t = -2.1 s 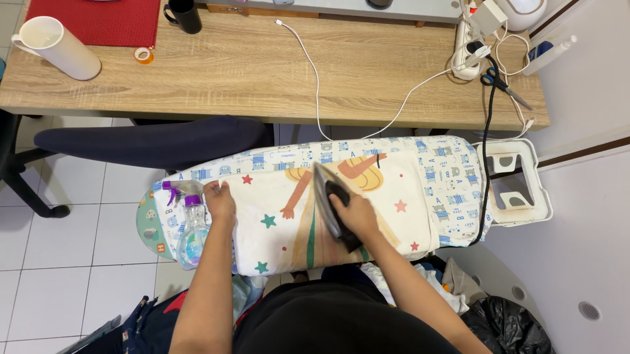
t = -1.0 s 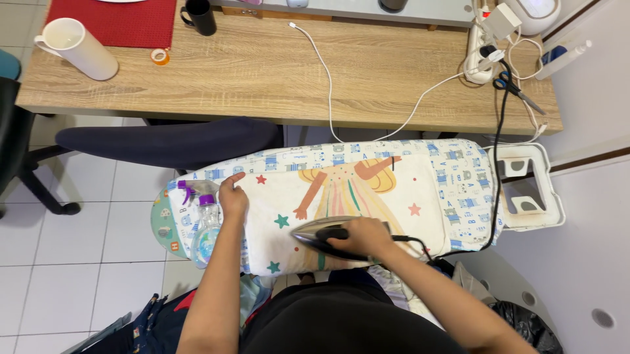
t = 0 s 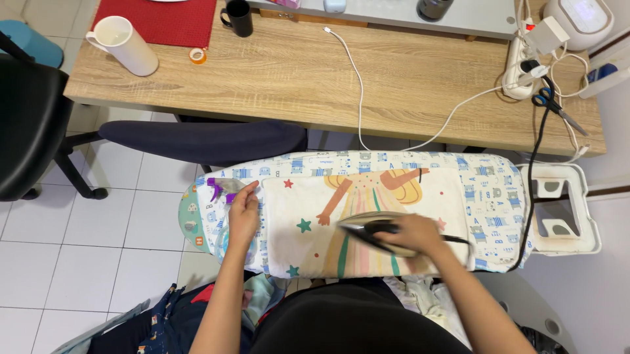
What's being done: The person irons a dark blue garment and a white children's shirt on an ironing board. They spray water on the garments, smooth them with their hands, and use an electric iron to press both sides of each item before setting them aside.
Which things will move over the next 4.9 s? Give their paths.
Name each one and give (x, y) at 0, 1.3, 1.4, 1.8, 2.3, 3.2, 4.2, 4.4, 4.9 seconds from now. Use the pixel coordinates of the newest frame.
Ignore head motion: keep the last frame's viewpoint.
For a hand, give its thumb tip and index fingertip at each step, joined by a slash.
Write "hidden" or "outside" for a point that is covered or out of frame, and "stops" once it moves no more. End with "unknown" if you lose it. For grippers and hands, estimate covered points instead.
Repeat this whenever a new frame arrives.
black electric iron: (382, 233) (301, 236) (305, 252) (448, 238) (397, 242) (519, 240) (507, 225) (508, 232) (440, 229)
cream cloth with fairy print: (366, 220) (366, 220) (366, 220) (366, 220) (366, 220) (375, 227) (399, 186) stops
left hand: (255, 198)/(257, 183) (260, 198)/(258, 183) (263, 196)/(262, 182) (312, 207)/(307, 188) (316, 216)/(311, 193) (317, 238)/(311, 230) (319, 206)/(300, 181) (315, 219)/(295, 206) (303, 234)/(297, 237)
right hand: (374, 239)/(395, 237) (285, 244)/(310, 235) (294, 261)/(317, 253) (445, 225)/(462, 240) (400, 235)/(414, 247) (450, 222)/(477, 209) (506, 225)/(532, 211) (521, 235)/(543, 237) (447, 232)/(456, 226)

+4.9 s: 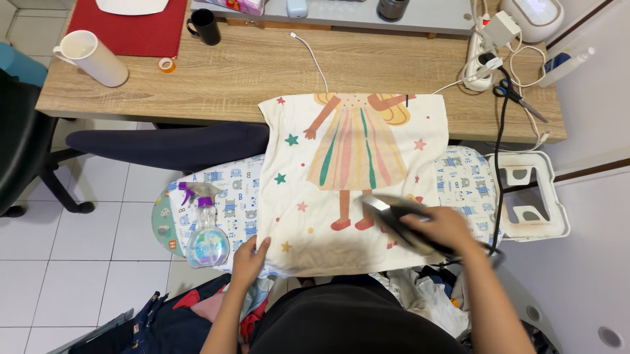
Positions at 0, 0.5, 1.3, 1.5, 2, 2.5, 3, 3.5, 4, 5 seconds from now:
black electric iron: (404, 221) (366, 224) (325, 187) (334, 162) (343, 240) (416, 223) (450, 213) (350, 220) (420, 204) (471, 228)
left hand: (268, 239)/(264, 242) (255, 239)/(252, 248) (257, 242)/(247, 238) (257, 241)/(246, 237) (260, 209)/(252, 202) (311, 225)/(306, 200) (288, 208)/(267, 189) (259, 183)/(261, 184) (261, 189)/(253, 191) (269, 205)/(249, 195)
right hand: (406, 222)/(417, 217) (360, 216)/(367, 210) (316, 188)/(330, 187) (323, 158)/(342, 161) (337, 242)/(354, 241) (417, 210)/(425, 227) (447, 198)/(456, 216) (345, 220)/(363, 224) (414, 191)/(422, 208) (475, 211)/(491, 229)

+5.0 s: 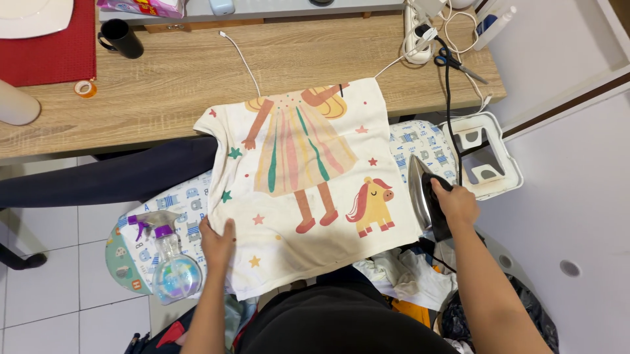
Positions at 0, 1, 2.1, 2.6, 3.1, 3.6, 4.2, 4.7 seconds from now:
black electric iron: (431, 200) (443, 195) stops
cream cloth with fairy print: (307, 185) (295, 145) (318, 215) (315, 221) (317, 223) (316, 226) (260, 217) (283, 180)
left hand: (231, 221)/(209, 215) (113, 179)/(136, 172) (213, 231)/(211, 231) (236, 266)/(211, 262) (288, 252)/(283, 228) (253, 270)/(214, 262) (158, 295)/(192, 245) (204, 202)/(210, 180)
right hand: (433, 182)/(451, 194) (451, 64)/(452, 55) (409, 178)/(406, 171) (398, 220)/(401, 203) (308, 238)/(298, 220) (333, 207)/(328, 183) (287, 168)/(286, 164) (323, 117)/(314, 110)

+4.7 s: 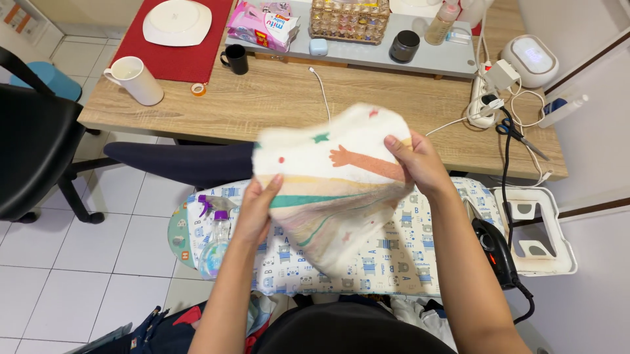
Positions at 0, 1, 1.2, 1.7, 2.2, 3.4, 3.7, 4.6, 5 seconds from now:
black electric iron: (492, 250) (492, 250) (492, 250) (492, 250) (492, 250) (532, 238) (531, 234) stops
cream cloth with fairy print: (335, 187) outside outside outside stops
white long-sleeved baby garment: hidden hidden hidden hidden hidden (473, 312) (473, 312) (448, 330) (462, 324)
left hand: (276, 177)/(282, 165) outside outside outside (276, 273)/(281, 265) (394, 256)/(398, 238) (394, 252)/(398, 235) (421, 284)/(435, 272) (409, 287)/(426, 277)
right hand: (387, 137)/(380, 132) outside outside outside/(138, 341) (372, 234)/(372, 226) (540, 224)/(556, 241) (543, 229)/(561, 234) outside outside

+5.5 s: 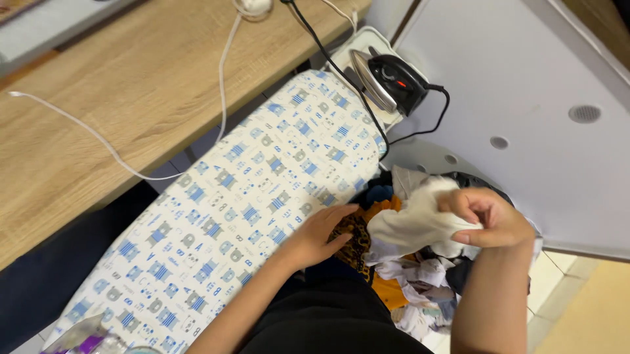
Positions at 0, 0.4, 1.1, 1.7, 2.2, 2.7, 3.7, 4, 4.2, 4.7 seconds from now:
white long-sleeved baby garment: (418, 221) (230, 260) outside (152, 247) (158, 248) (158, 244) (131, 267) (96, 316) (102, 317) (132, 317)
left hand: (347, 237)/(352, 203) (279, 207)/(264, 157) outside (242, 253)/(222, 251) (232, 254)/(227, 258) (221, 247)/(224, 255) (181, 295)/(124, 311) (184, 274)/(160, 253) (180, 266)/(171, 258) (166, 277)/(149, 259)
right hand: (455, 241)/(479, 224) (312, 228)/(316, 204) (84, 140)/(70, 144) (237, 248)/(228, 241) (234, 251)/(230, 244) (232, 246)/(228, 245) (212, 215)/(204, 214) (199, 263)/(176, 247) (172, 227)/(153, 218) (173, 264)/(156, 229)

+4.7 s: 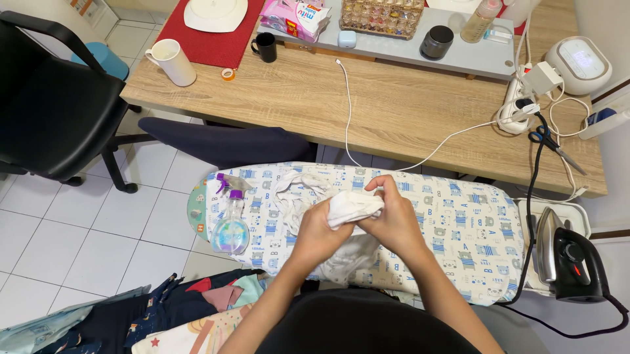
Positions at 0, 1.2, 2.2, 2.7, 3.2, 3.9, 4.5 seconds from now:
left hand: (351, 221)/(352, 203) (355, 229)/(353, 210) (340, 217)/(344, 209) (354, 212)/(364, 209) (356, 214)/(362, 208) (360, 222)/(366, 214) (342, 207)/(349, 200)
right hand: (355, 219)/(370, 192) (365, 198)/(379, 195) (361, 212)/(359, 183) (386, 212)/(366, 182) (379, 214)/(385, 204) (375, 226)/(381, 218) (376, 219)/(376, 211)

